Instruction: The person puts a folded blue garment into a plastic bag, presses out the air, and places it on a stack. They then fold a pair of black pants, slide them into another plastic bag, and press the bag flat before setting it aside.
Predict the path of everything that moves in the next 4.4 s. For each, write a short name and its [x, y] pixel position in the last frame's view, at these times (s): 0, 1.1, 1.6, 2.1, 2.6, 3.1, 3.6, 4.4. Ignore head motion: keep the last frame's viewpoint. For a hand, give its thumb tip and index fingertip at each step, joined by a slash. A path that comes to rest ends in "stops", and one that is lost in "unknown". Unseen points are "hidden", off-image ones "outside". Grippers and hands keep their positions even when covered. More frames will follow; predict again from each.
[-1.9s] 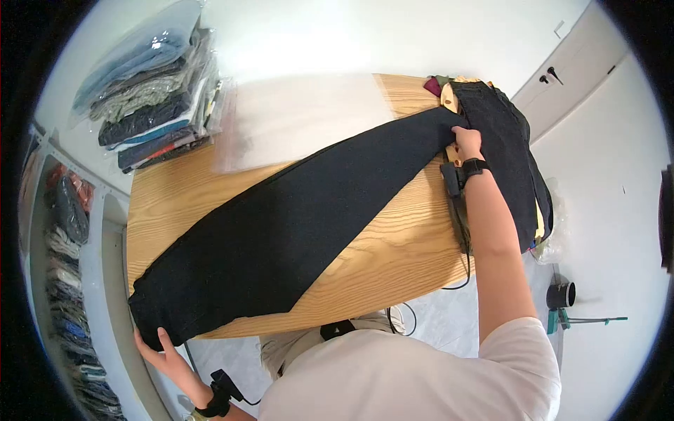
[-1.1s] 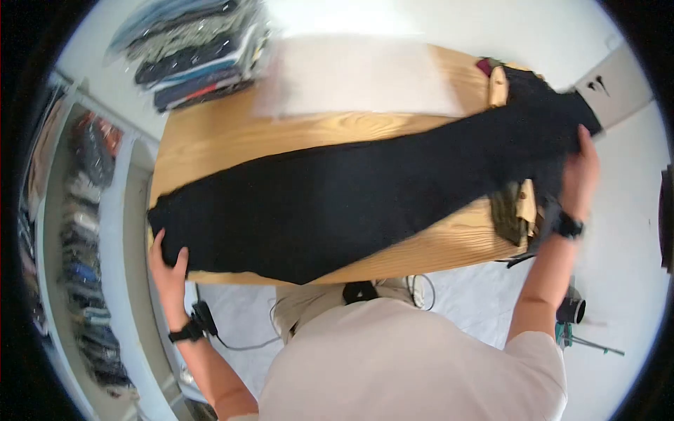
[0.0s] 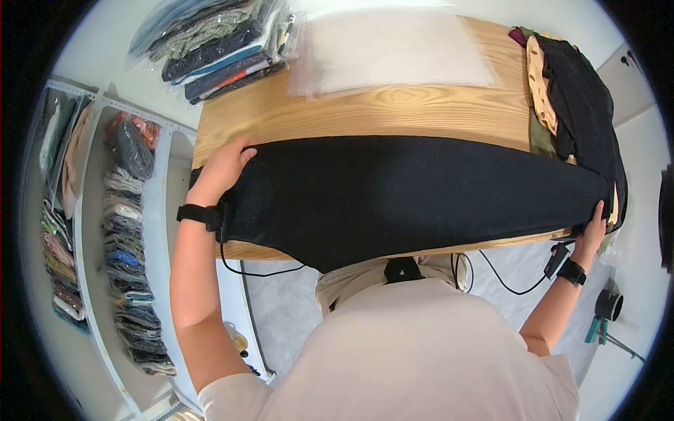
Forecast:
black pants: [390, 198] [380, 171] [381, 173] [376, 176] [363, 179] [360, 181] [361, 181] [353, 171]
left hand: [252, 154]/[249, 143] [355, 234]/[342, 200] [322, 216]/[337, 191] [314, 207]/[318, 190] [312, 222]/[319, 189] [265, 240]/[258, 213] [284, 231]/[289, 219] [313, 210]/[314, 195]
right hand: [601, 201]/[594, 201] [393, 222]/[387, 200] [383, 224]/[378, 209] [357, 266]/[341, 247] [364, 257]/[344, 234] [368, 252]/[353, 228] [374, 244]/[360, 221] [386, 199]/[386, 193]

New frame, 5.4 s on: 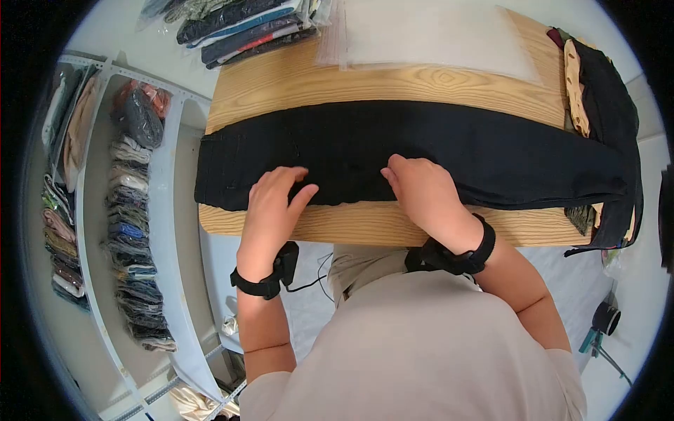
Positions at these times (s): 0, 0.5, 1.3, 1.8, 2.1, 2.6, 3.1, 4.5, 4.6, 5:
black pants: [395, 149] [392, 148] [413, 147] [436, 155] [450, 153] [454, 157] [455, 153] [430, 152] [425, 152] [390, 151]
left hand: [307, 184]/[304, 169] [305, 174]/[300, 177] [358, 206]/[369, 173] [377, 201]/[382, 168] [377, 202]/[382, 169] unknown
right hand: [386, 173]/[398, 179] [386, 173]/[399, 177] [388, 170]/[400, 169] [502, 202]/[509, 202] [514, 198]/[520, 175] [602, 189]/[606, 189] [615, 191]/[613, 208] [538, 171]/[544, 132] [510, 185]/[505, 140] [505, 192]/[489, 151]

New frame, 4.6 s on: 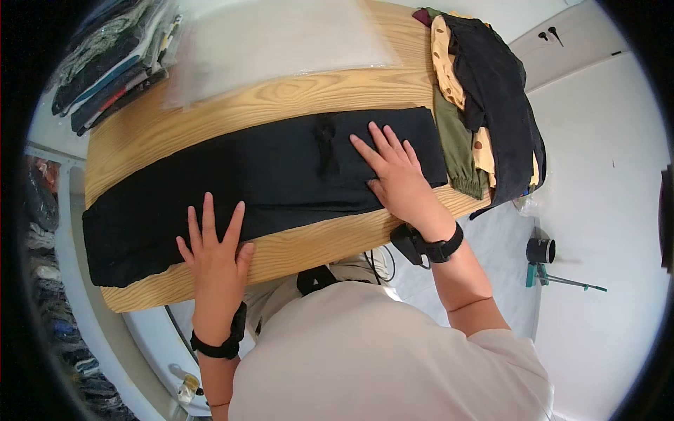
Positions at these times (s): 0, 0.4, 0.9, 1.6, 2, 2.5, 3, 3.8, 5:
black pants: [276, 175] [240, 185] [261, 180] [241, 185] [245, 181] [188, 204] [173, 212] [174, 214] [233, 183]
right hand: [377, 179]/[358, 136] [373, 189]/[342, 153] [397, 152]/[403, 115] [447, 153]/[435, 142] [375, 157]/[378, 142] [255, 231]/[215, 193] [244, 232]/[216, 191] [234, 232]/[200, 208] [259, 293]/[242, 261]

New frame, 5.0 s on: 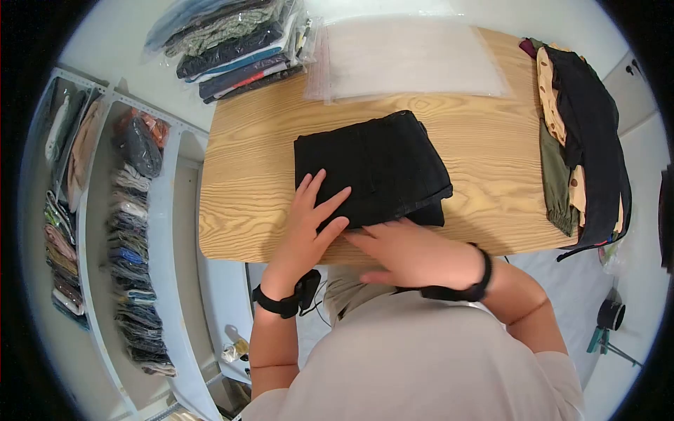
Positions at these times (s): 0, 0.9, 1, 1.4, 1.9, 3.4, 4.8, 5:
black pants: [371, 172] [386, 200] [392, 202] [475, 197] [516, 206] [580, 228] [498, 197] [494, 194]
clear plastic bag: [405, 60] [405, 60] [405, 60] [410, 56] [414, 85] [437, 124] [423, 119] [423, 116]
left hand: [345, 221]/[349, 191] [336, 214]/[331, 186] [339, 213]/[334, 184] [339, 130]/[337, 112] [374, 170]/[360, 168] [422, 238]/[431, 206] [426, 214]/[456, 179] [423, 220]/[452, 188]
right hand: [370, 268]/[361, 239] [436, 209]/[417, 201] [440, 216]/[424, 205] [509, 231]/[500, 214] [544, 242]/[541, 222] [595, 284]/[593, 262] [514, 264]/[509, 274] [540, 210]/[544, 204]

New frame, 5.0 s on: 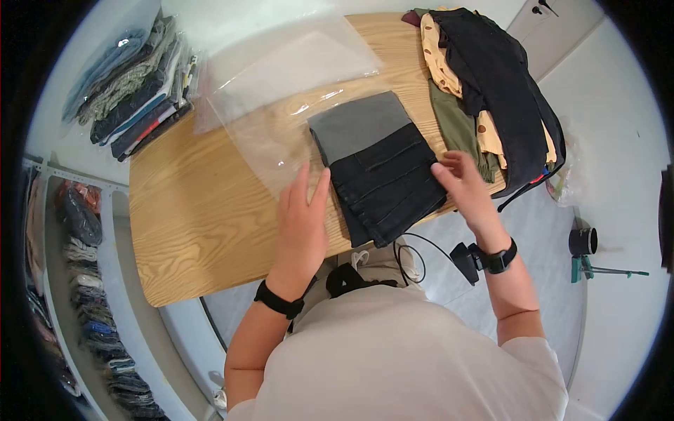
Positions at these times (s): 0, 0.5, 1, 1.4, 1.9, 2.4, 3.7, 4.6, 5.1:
black pants: [376, 166] [371, 173] [359, 175] [352, 161] [335, 147] [336, 152] [309, 127] [264, 89] [263, 108]
clear plastic bag: [302, 116] [305, 114] [305, 116] [292, 116] [287, 111] [289, 108] [291, 131] [278, 125] [274, 149]
left hand: [311, 214]/[326, 174] [313, 222]/[298, 194] [296, 220]/[291, 198] [297, 224]/[293, 198] [298, 225]/[285, 199] [286, 217]/[277, 184] [301, 226]/[296, 205] [303, 245]/[294, 221] [277, 272]/[270, 252]
right hand: [437, 166]/[444, 159] [413, 177]/[409, 171] [406, 180]/[391, 176] [389, 164]/[378, 158] [370, 155]/[367, 149] [369, 163]/[360, 155] [331, 141]/[335, 125] [272, 113]/[266, 115] [259, 134]/[263, 146]

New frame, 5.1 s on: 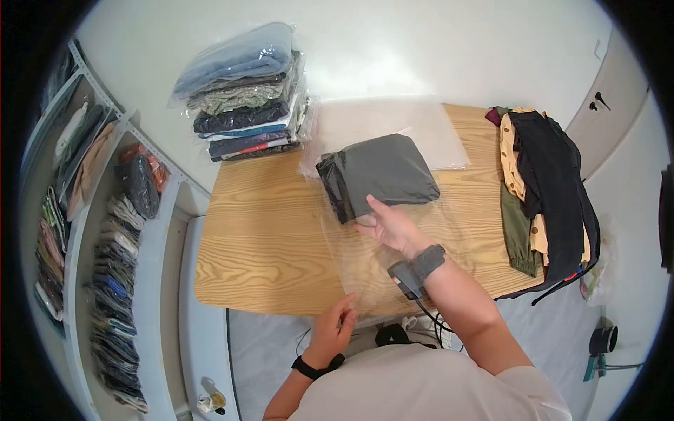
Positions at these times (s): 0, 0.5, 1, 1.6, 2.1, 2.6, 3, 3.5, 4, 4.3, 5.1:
black pants: [377, 176] [382, 212] [382, 212] [382, 212] [390, 244] [384, 234] [384, 228] [369, 232] [363, 238] [363, 231] [360, 201]
clear plastic bag: [388, 216] [383, 242] [381, 247] [381, 256] [385, 265] [384, 238] [380, 232] [373, 233] [368, 234] [366, 232] [367, 221]
left hand: [354, 313]/[353, 296] [298, 306]/[305, 296] [309, 284]/[313, 297] [305, 288]/[319, 265] [317, 302]/[322, 293] [305, 260]/[308, 274] [301, 249]/[308, 271] [302, 254]/[309, 269] [369, 254]/[369, 210] [365, 256]/[364, 215] [366, 256]/[364, 216]
right hand: [368, 197]/[361, 206] [480, 295]/[468, 301] [455, 258]/[459, 244] [452, 269]/[444, 250] [461, 276]/[456, 269] [455, 245]/[452, 263] [453, 235]/[449, 256] [377, 261]/[373, 232] [385, 249]/[377, 223] stops

